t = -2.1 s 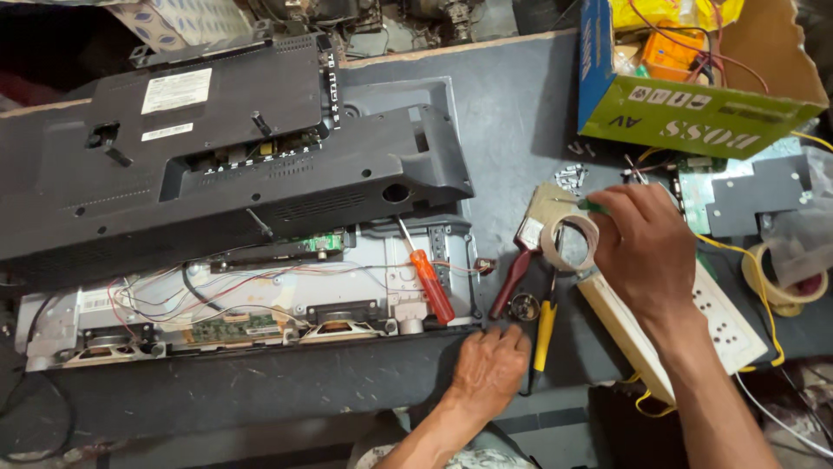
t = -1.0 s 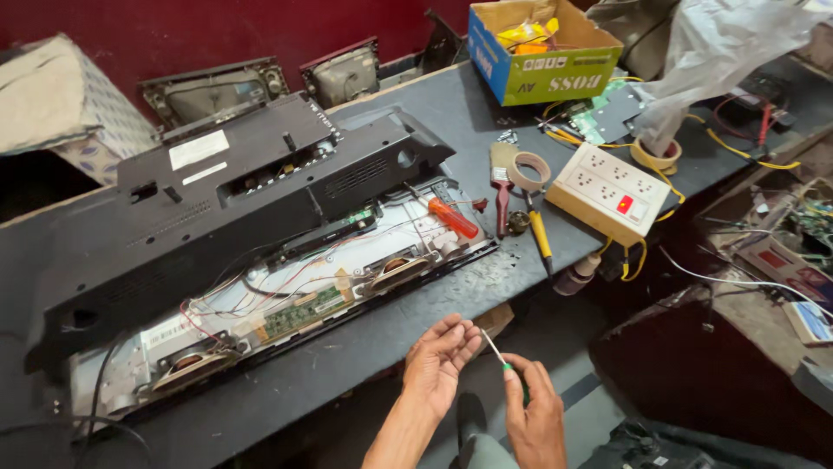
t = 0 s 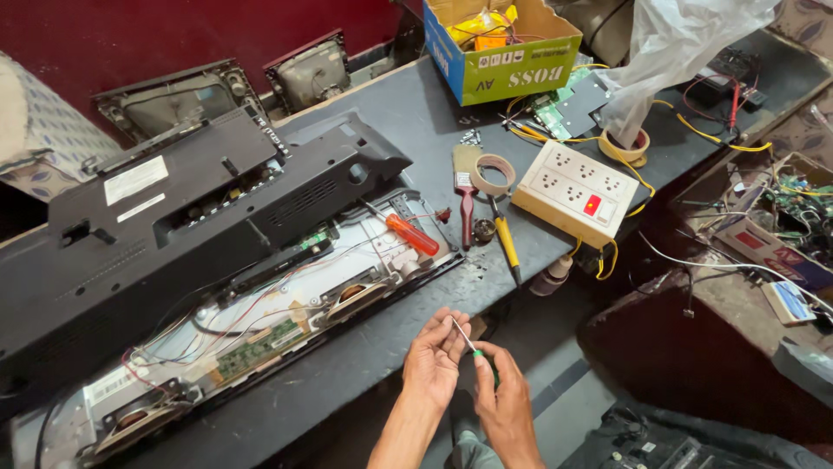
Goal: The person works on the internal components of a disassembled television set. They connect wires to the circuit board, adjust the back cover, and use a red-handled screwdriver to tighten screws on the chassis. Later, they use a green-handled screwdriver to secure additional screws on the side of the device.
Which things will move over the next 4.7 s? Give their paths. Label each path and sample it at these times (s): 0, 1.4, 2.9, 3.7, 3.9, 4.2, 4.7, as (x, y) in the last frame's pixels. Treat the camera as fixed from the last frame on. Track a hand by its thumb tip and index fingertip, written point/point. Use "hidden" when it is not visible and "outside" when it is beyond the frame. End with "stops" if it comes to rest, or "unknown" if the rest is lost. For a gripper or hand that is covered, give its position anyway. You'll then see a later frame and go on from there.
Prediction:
green-handled screwdriver: (478, 354) (475, 313) (488, 304) (507, 243) (507, 237) (504, 235) (507, 230)
left hand: (445, 322)/(445, 312) (451, 284)/(452, 274) (454, 289)/(452, 279) (491, 251)/(482, 225) (491, 250)/(477, 223) stops
right hand: (477, 359)/(473, 348) (474, 314)/(468, 309) (485, 306)/(481, 299) (508, 241)/(504, 233) stops

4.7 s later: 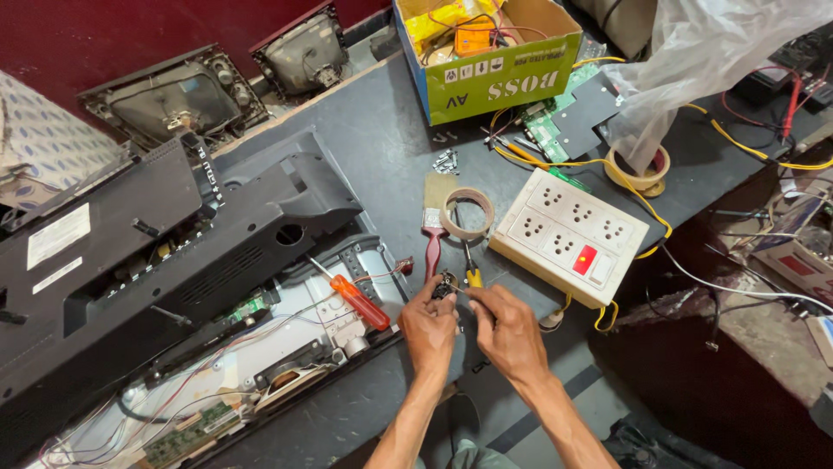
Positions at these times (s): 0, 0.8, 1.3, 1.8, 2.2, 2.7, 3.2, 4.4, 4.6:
green-handled screwdriver: (469, 294) (460, 289) (459, 288) (477, 298) (469, 365) (457, 381) (448, 386) (436, 360) (437, 357)
left hand: (453, 297)/(443, 275) (454, 294)/(447, 273) (454, 294)/(446, 274) (443, 336)/(436, 314) (416, 362)/(417, 352) (404, 344)/(418, 341) (404, 343)/(419, 341) (426, 338)/(431, 344) (426, 337)/(432, 341)
right hand: (474, 305)/(469, 291) (472, 301)/(465, 288) (471, 299)/(465, 287) (480, 307)/(475, 294) (466, 371)/(460, 353) (455, 388)/(449, 368) (445, 392)/(439, 371) (438, 369)/(431, 351) (439, 365)/(431, 350)

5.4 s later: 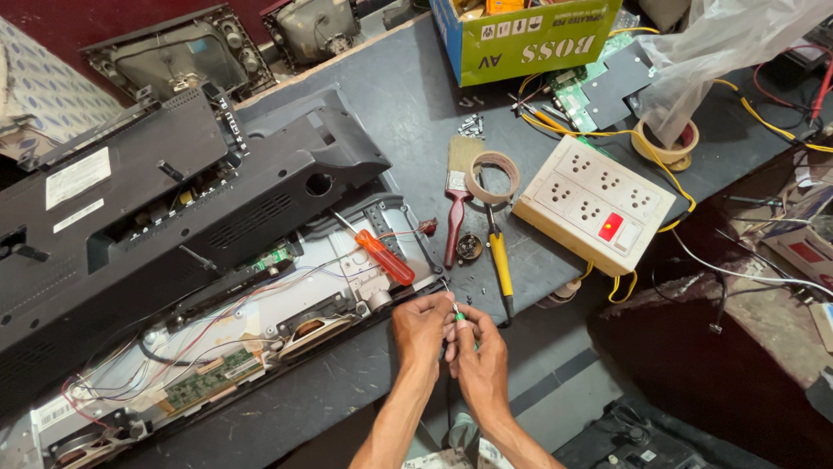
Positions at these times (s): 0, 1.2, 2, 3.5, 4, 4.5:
right hand: (460, 320)/(453, 309) (456, 326)/(453, 308) (461, 335)/(466, 327) (471, 339)/(466, 337) stops

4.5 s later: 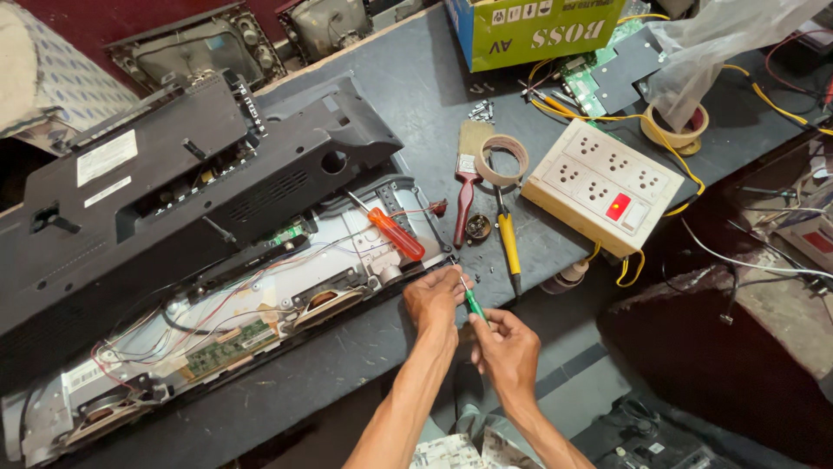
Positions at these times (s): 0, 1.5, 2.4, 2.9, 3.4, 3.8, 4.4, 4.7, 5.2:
green-handled screwdriver: (472, 304) (468, 303) (481, 285) (483, 280) (477, 274) (480, 285) (529, 280) (566, 279) (574, 275)
left hand: (456, 269)/(458, 269) (459, 271)/(460, 270) (442, 283)/(437, 268) (440, 282)/(436, 268) (440, 282)/(435, 268) (446, 282)/(438, 266) (444, 281)/(446, 258) (447, 279)/(448, 259) (447, 293)/(450, 266)
right hand: (473, 316)/(474, 316) (474, 317)/(465, 331) (487, 296)/(490, 280) (488, 291)/(490, 274) (481, 283)/(483, 268) (487, 294)/(489, 278) (533, 288)/(537, 274) (568, 287)/(574, 275) (580, 284)/(585, 273)

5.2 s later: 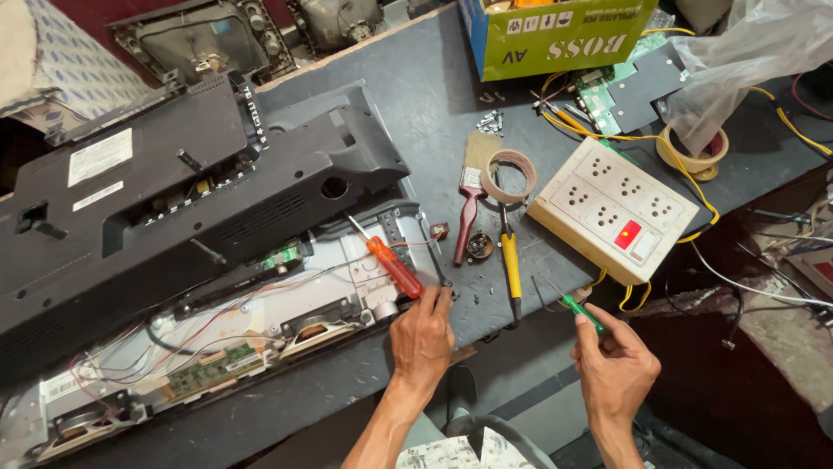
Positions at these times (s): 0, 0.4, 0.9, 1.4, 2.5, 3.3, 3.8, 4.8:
green-handled screwdriver: (575, 307) (581, 298) (584, 283) (575, 279) (537, 290) (543, 310) (540, 338) (505, 459)
disassembled television set with loose back cover: (193, 274) (201, 275) (216, 290) stops
left hand: (440, 316)/(445, 288) (449, 331)/(452, 307) (461, 372)/(464, 341) (458, 370)/(470, 370) (466, 341)/(482, 352) (467, 345)/(481, 354) (461, 349)/(501, 360) (456, 395)/(469, 385)
right hand: (580, 318)/(586, 305) (586, 307)/(591, 296) (588, 292)/(593, 280) (580, 288)/(583, 277) (545, 299)/(546, 287) (553, 317)/(553, 306) (554, 351)/(551, 336) outside/(518, 450)

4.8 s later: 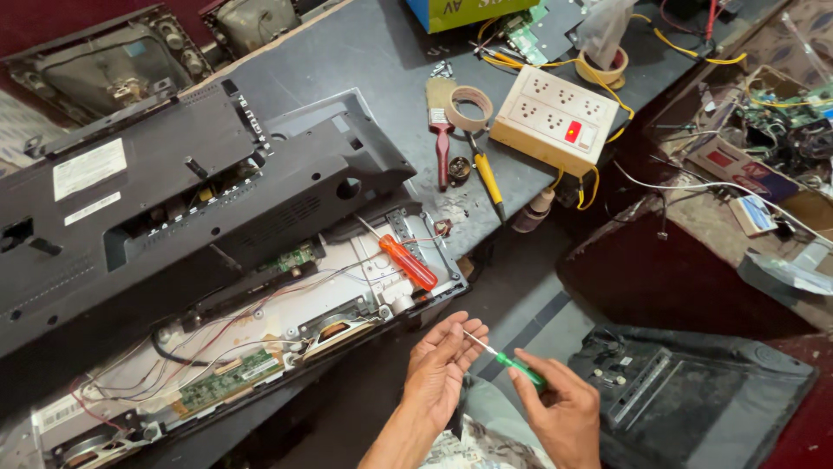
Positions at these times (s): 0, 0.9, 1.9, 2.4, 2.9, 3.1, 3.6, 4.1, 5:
green-handled screwdriver: (510, 363) (500, 380) (499, 387) (496, 380) (495, 367) (492, 360) (489, 350) (486, 333) (477, 306)
left hand: (456, 325)/(465, 317) (454, 341)/(461, 343) (447, 341)/(457, 341) (449, 333)/(460, 332) (442, 315)/(464, 316) (446, 313)/(461, 310) (450, 305)/(461, 304) (444, 287)/(461, 294) (437, 252)/(452, 265)
right hand: (516, 371)/(519, 353) (509, 388)/(511, 372) (507, 401)/(505, 380) (501, 392)/(495, 376) (499, 378)/(493, 363) (497, 371)/(492, 356) (493, 359)/(487, 347) (490, 342)/(484, 331) (479, 314)/(476, 305)

